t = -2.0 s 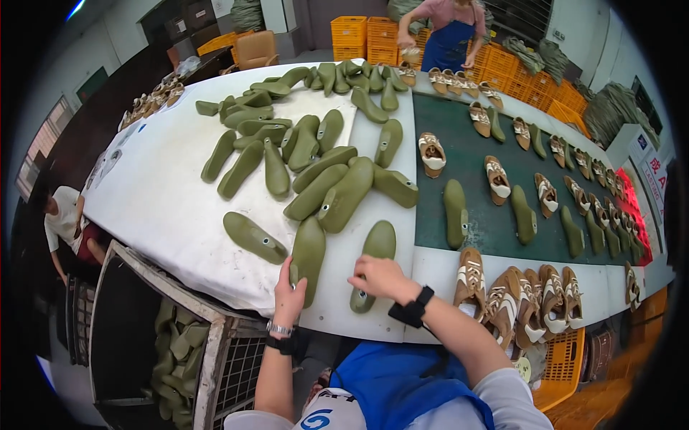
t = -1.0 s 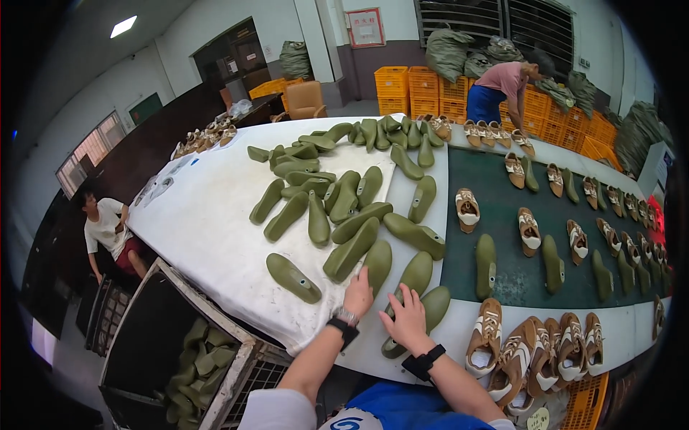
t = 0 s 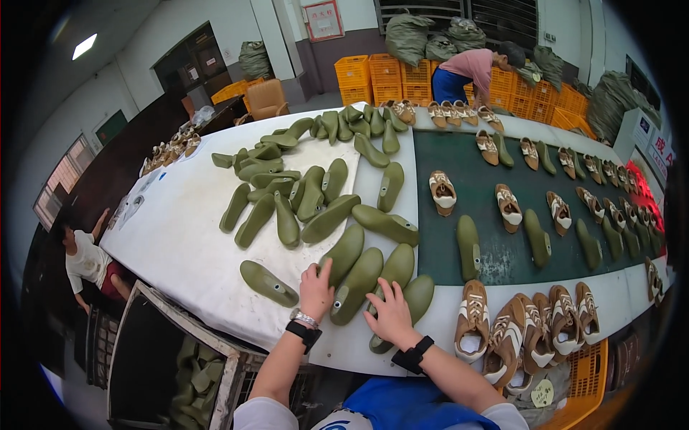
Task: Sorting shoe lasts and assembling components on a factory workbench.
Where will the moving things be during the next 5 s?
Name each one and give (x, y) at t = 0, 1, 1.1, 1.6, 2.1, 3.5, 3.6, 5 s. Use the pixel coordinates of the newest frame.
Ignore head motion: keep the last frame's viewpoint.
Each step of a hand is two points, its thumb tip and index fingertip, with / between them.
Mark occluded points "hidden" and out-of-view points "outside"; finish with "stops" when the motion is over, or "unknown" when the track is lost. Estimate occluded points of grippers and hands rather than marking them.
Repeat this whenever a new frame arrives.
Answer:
green shoe last: (392, 277) (389, 279) (391, 280) (398, 284) (392, 294) stops
green shoe last: (341, 256) (341, 261) (341, 261) (339, 281) (335, 290) stops
green shoe last: (268, 284) (315, 267) (317, 267) (312, 281) (307, 288) stops
green shoe last: (390, 186) (390, 186) (390, 186) (390, 186) (390, 186) (400, 206) stops
green shoe last: (329, 218) (329, 218) (329, 218) (329, 218) (329, 218) (353, 215) (356, 211) (347, 160)
left hand: (327, 284)/(327, 258) (318, 278)/(317, 265) (328, 268)/(319, 253) (350, 296)/(337, 284) (280, 265)/(274, 260) (347, 231)/(346, 208) (347, 229)/(350, 202) (339, 195)/(329, 195)
right hand: (367, 314)/(369, 297) (367, 314)/(370, 304) (367, 315)/(371, 305) (372, 315)/(379, 311) (394, 276)/(390, 263) (402, 224)/(399, 207) (401, 226)/(398, 209) (397, 228)/(396, 213)

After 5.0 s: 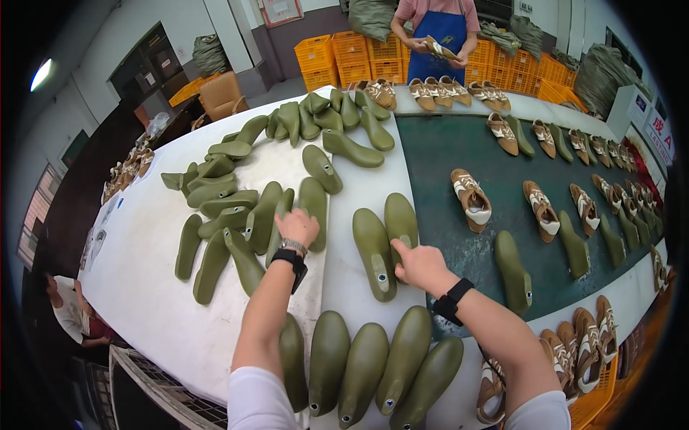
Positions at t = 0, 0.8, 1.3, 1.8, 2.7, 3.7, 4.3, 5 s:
green shoe last: (402, 230) (408, 233) (406, 233) (408, 233) (411, 233) (414, 239) stops
green shoe last: (312, 211) (347, 249) stops
green shoe last: (281, 220) (312, 251) stops
green shoe last: (264, 217) (264, 217) (283, 235) (285, 245) stops
green shoe last: (245, 261) (245, 261) (245, 261) (256, 261) (261, 271) stops
green shoe last: (211, 266) (211, 266) (211, 266) (211, 266) (225, 273) (237, 280) stops
bunch of brown and white shoe uppers: hidden (360, 86) (360, 86) (360, 86) (360, 86) (329, 295) (472, 386) (486, 390)
left hand: (313, 220)/(298, 220) (301, 252)/(296, 238) (281, 246)/(269, 241) (250, 260)/(247, 245) (208, 285)/(194, 267) (309, 265)/(299, 248) (437, 355)/(439, 316) (309, 326)/(297, 292)
right hand: (400, 266)/(395, 243) (403, 264)/(401, 242) (403, 264)/(402, 242) (403, 263)/(404, 242) (406, 261)/(407, 240) (340, 265)/(345, 264) (486, 374)/(483, 331) (551, 420)/(552, 396)

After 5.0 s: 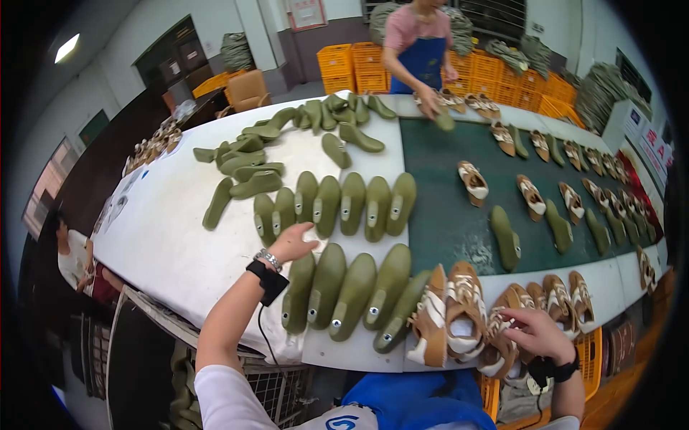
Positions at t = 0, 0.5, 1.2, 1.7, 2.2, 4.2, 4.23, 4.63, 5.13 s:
green shoe last: (217, 203) (217, 203) (217, 203) (217, 207) (235, 223) (226, 236) stops
green shoe last: (256, 185) (258, 186) (247, 213) (258, 219) stops
green shoe last: (258, 171) (258, 171) (258, 171) (258, 171) (258, 171) (261, 150) (268, 149) (432, 229) (464, 230)
left hand: (319, 246)/(313, 225) (273, 198)/(274, 181) (239, 226)/(250, 224) (225, 230)/(207, 216) (237, 247)/(240, 227) (215, 153)/(218, 151) (218, 153)/(221, 150) (408, 310)/(406, 253) (382, 340)/(381, 316)
right hand: (507, 334)/(504, 312) (387, 202)/(393, 193) (389, 203)/(392, 201) (387, 204)/(390, 202) (385, 199)/(389, 200) (371, 193)/(376, 190) (365, 192)/(368, 192) (444, 226)/(427, 225) (468, 240)/(472, 232)

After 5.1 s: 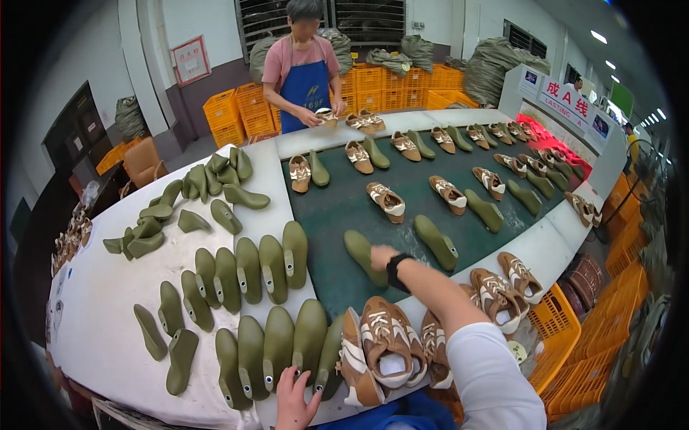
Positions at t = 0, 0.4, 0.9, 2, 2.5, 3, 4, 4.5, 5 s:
green shoe last: (365, 257) (373, 249) (373, 249) (373, 249) (373, 249) (373, 249) (373, 249) (373, 250) (383, 251)
brown and white shoe upper: (436, 346) (436, 346) (443, 339) (385, 343) (395, 344) (388, 344) (332, 231) (330, 224) (330, 224)
left hand: (318, 392)/(305, 372) (322, 388)/(312, 368) (374, 396)/(379, 383) (370, 372)/(367, 358) (368, 372)/(385, 358) (362, 374)/(379, 367) (266, 380)/(256, 368) (264, 373)/(257, 365) (267, 370)/(259, 363)
right hand: (373, 264)/(375, 254) (412, 266)/(408, 262) (443, 358)/(447, 340) (398, 372)/(383, 360) (405, 370)/(397, 365) (412, 355)/(422, 333) (346, 250)/(342, 240) (379, 263)/(384, 251) (384, 288)/(376, 271)

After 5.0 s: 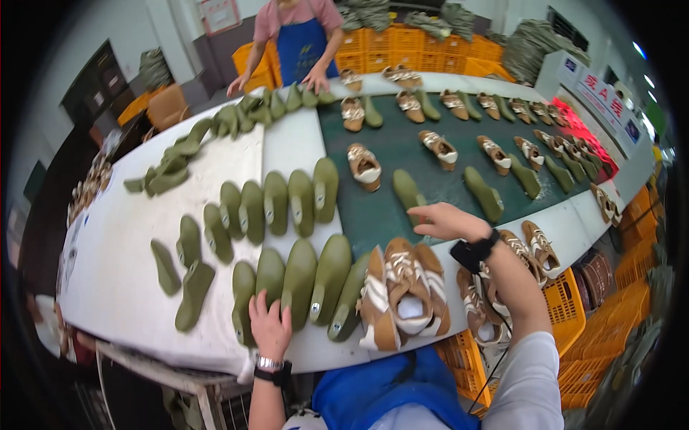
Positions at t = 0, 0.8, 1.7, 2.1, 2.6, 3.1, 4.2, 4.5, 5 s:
green shoe last: (194, 296) (188, 300) (209, 304) stops
green shoe last: (165, 267) (165, 267) (165, 267) (166, 265) (178, 293) (181, 303) (187, 307) stops
brown and white shoe upper: (407, 286) (407, 286) (407, 286) (407, 286) (407, 286) (407, 286) (402, 280) (409, 284) (421, 284)
left hand: (286, 310)/(277, 302) (223, 280)/(215, 271) (191, 289)/(190, 274) (185, 285)/(164, 277) (189, 310)/(185, 297) (206, 301)/(198, 290) (276, 319)/(256, 291) (278, 322)/(259, 292) (395, 319)/(392, 290)
right hand: (418, 232)/(412, 214) (443, 300)/(441, 287) (454, 291)/(453, 281) (463, 303)/(463, 295) (459, 297)/(457, 288) (472, 304)/(471, 294) (433, 304)/(434, 293) (421, 299)/(426, 278) (425, 315)/(429, 293)

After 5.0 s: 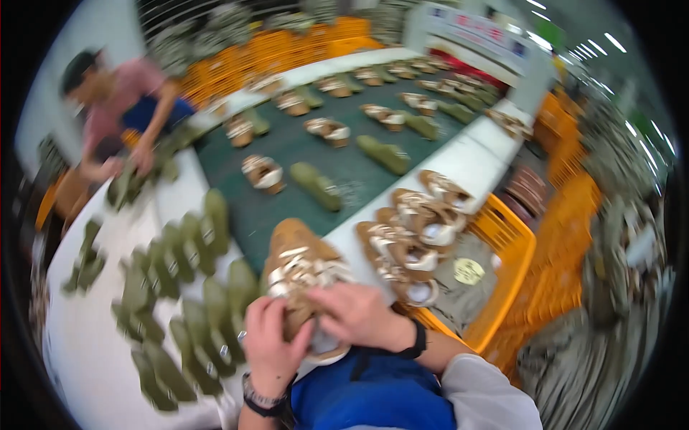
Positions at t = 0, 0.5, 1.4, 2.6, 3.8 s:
green shoe last: (216, 220) (216, 220) (216, 220) (216, 220) (253, 225)
brown and white shoe upper: (305, 285) (311, 269) (331, 293) (229, 326) (203, 352)
left hand: (298, 326)/(277, 301) (293, 310)/(276, 285) (315, 333)/(325, 327) (256, 377)/(254, 329) (231, 391)/(227, 367)
right hand: (324, 311)/(313, 291) (324, 315)/(312, 302) (353, 290)/(354, 272) (307, 380)/(290, 363) (273, 245)/(268, 247)

